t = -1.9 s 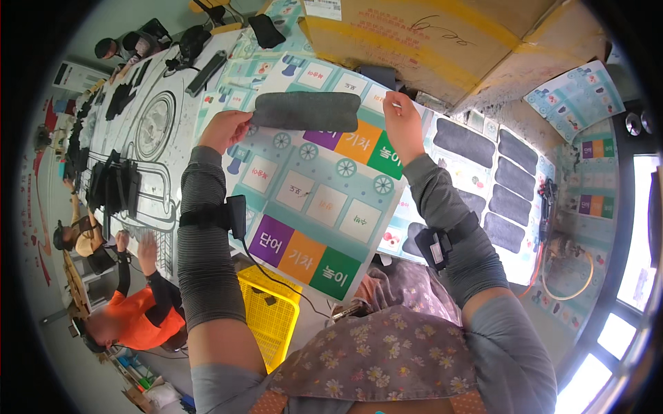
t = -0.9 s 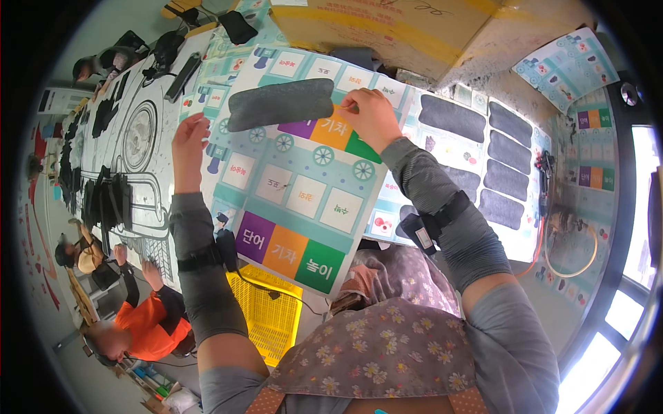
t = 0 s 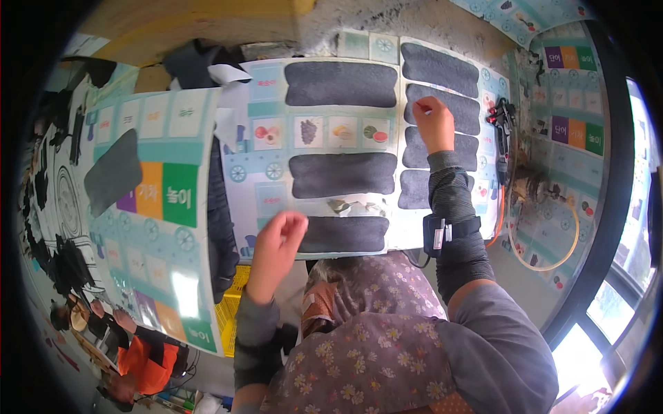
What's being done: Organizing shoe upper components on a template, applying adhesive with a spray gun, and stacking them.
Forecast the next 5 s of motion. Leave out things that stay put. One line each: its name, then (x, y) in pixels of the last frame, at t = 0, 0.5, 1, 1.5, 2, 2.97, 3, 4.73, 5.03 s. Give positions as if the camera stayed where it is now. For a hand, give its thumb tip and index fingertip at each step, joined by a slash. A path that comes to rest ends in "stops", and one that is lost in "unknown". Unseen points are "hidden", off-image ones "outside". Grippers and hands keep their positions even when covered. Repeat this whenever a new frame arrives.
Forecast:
dark gray fabric strip: (341, 84) (341, 84) (341, 84) (341, 84) (341, 84) (341, 84) (341, 84) (458, 166) (300, 212)
left hand: (307, 227)/(304, 225) (283, 76)/(278, 72) (284, 69)/(279, 70) (283, 66)/(280, 69) (284, 66)/(280, 68) (280, 69)/(273, 72) (281, 69)/(273, 72) (441, 165)/(434, 164) (182, 271)/(188, 268)
right hand: (417, 105)/(419, 105) (383, 119)/(383, 116) (393, 135)/(392, 134) (384, 141)/(386, 139) (389, 144)/(385, 140) (395, 148)/(395, 146) (394, 147)/(395, 145) (398, 171)/(374, 158) (424, 124)/(358, 116)

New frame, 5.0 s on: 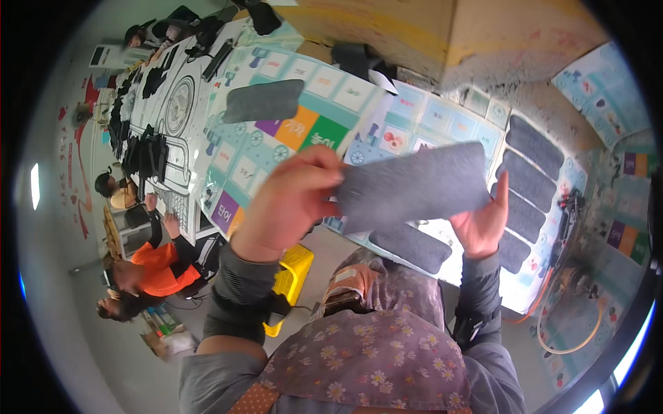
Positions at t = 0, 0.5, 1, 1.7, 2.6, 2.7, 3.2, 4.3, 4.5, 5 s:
dark gray fabric strip: (412, 187) (239, 164) (231, 167) stops
left hand: (330, 173)/(334, 174) (197, 147)/(204, 146) (210, 145)/(212, 145) (188, 192)/(189, 187) (400, 188)/(398, 183) (408, 178)/(407, 171) (430, 179)/(435, 169) (422, 175)/(430, 168) stops
right hand: (506, 175)/(465, 151) (283, 112)/(274, 123) (274, 194)/(265, 190) (266, 191)/(264, 186) (463, 211)/(466, 209) (462, 202)/(464, 198) (448, 192)/(446, 182) (446, 182)/(446, 179) (446, 181)/(447, 178) (445, 191)/(446, 190)

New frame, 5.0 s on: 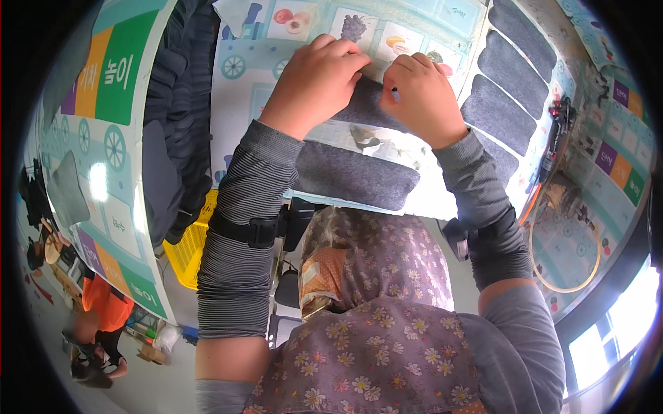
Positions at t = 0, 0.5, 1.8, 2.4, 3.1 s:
dark gray fabric strip: (367, 102) (384, 118) (134, 215) (129, 210) (148, 198)
left hand: (353, 69)/(363, 59) (353, 108)/(350, 105) (93, 247)/(99, 241) (95, 232)/(97, 229) (134, 241)/(144, 233)
right hand: (393, 87)/(396, 85) (432, 116)/(430, 109) (130, 225)/(113, 214) (192, 237)/(159, 223) (169, 246)/(146, 241)

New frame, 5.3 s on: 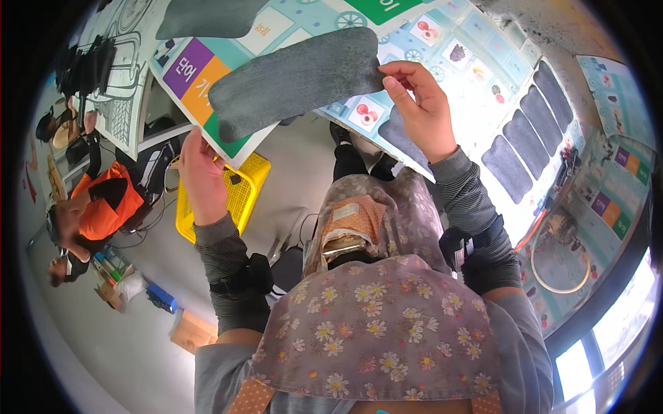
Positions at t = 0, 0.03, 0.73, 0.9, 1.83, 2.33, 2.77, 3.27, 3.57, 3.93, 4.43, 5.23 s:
dark gray fabric strip: (295, 83) (294, 83) (257, 82) stops
dark gray fabric strip: (402, 137) (402, 137) (402, 137) (402, 137) (402, 137) (402, 137) (402, 137) (402, 137) (402, 137) (402, 137) (402, 137) (580, 152)
laminated Korean word-train poster board: (264, 41) (264, 41) (256, 32) (254, 31) outside stops
left hand: (198, 132)/(205, 123) (201, 131)/(206, 124) (189, 140)/(203, 123) (181, 142)/(194, 124) (370, 129)/(363, 125) (362, 126)/(356, 126) (348, 123)/(343, 123) (347, 122)/(341, 121) (342, 120)/(337, 121) (344, 120)/(336, 122) (344, 113)/(337, 117) (548, 127)/(539, 123)
right hand: (385, 83)/(382, 70) (384, 85)/(381, 71) (438, 83)/(431, 80) (406, 100)/(398, 100) (428, 181)/(428, 180) (437, 183)/(436, 182) (453, 182)/(452, 182) (451, 184)/(450, 184) (446, 186)/(445, 186) (449, 187)/(447, 187) (442, 185)/(441, 186) (515, 157)/(497, 129)

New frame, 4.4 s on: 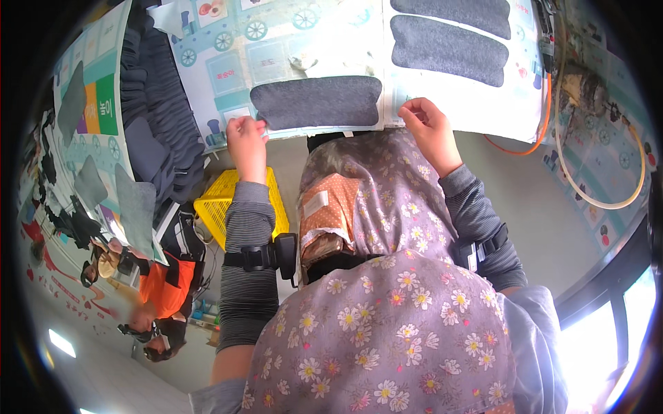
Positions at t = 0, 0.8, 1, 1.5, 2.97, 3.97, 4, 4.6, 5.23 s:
dark gray fabric strip: (71, 103) (71, 103) (71, 103) (71, 103) (56, 167) (62, 167) (62, 167) (62, 167) hidden
dark gray fabric strip: (90, 183) (90, 183) (90, 183) (90, 183) (86, 214) (77, 194) (77, 194) (77, 194) hidden
dark gray fabric strip: (136, 210) (136, 210) (136, 210) (136, 210) (107, 201) (82, 178) (82, 178) (82, 178) hidden
dark gray fabric strip: (316, 101) outside outside (162, 61) (66, 145) (65, 154) (65, 154) (65, 154) hidden
laminated Korean word-train poster board: (96, 147) (96, 147) (96, 147) (96, 147) (83, 175) (76, 166) stops
laminated Korean word-train poster board: hidden hidden hidden hidden (94, 150) (94, 150) (94, 150) (94, 150) (111, 130)
left hand: (252, 116)/(253, 122) (202, 48)/(242, 31) unknown
right hand: (401, 114)/(403, 113) (452, 35)/(387, 19) unknown

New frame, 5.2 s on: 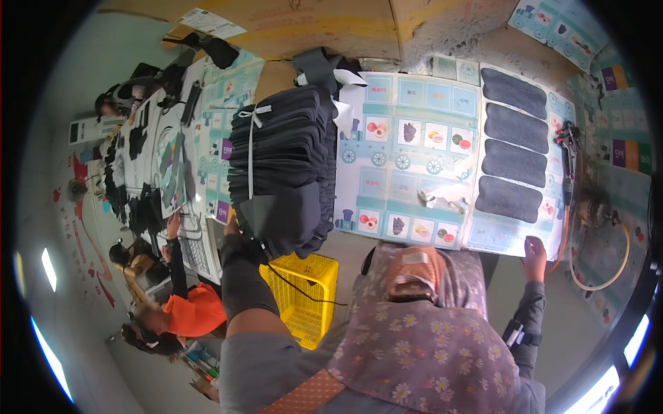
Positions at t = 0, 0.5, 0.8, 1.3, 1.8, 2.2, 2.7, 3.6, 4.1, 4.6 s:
dark gray fabric strip: (516, 127) (516, 127) (516, 127) (516, 127) (513, 122) (509, 124) (573, 182) (249, 116) stops
laminated Korean word-train poster board: (214, 174) (202, 188) (182, 164) (271, 174) stops
left hand: (240, 230)/(230, 217) (211, 245)/(212, 234) (202, 266)/(196, 252) (286, 284)/(265, 272) (329, 302)/(299, 296) (330, 299)/(306, 290) (390, 272)/(389, 255) (186, 176)/(205, 161) (231, 172)/(229, 166) (234, 172)/(233, 167)
right hand: (526, 240)/(527, 236) (517, 244)/(518, 241) (496, 220)/(497, 216) (514, 158)/(515, 153) (478, 106)/(472, 100) (486, 114)/(484, 112) (582, 166)/(581, 166) (245, 62)/(245, 63) (276, 58)/(281, 59) (313, 21)/(313, 24)

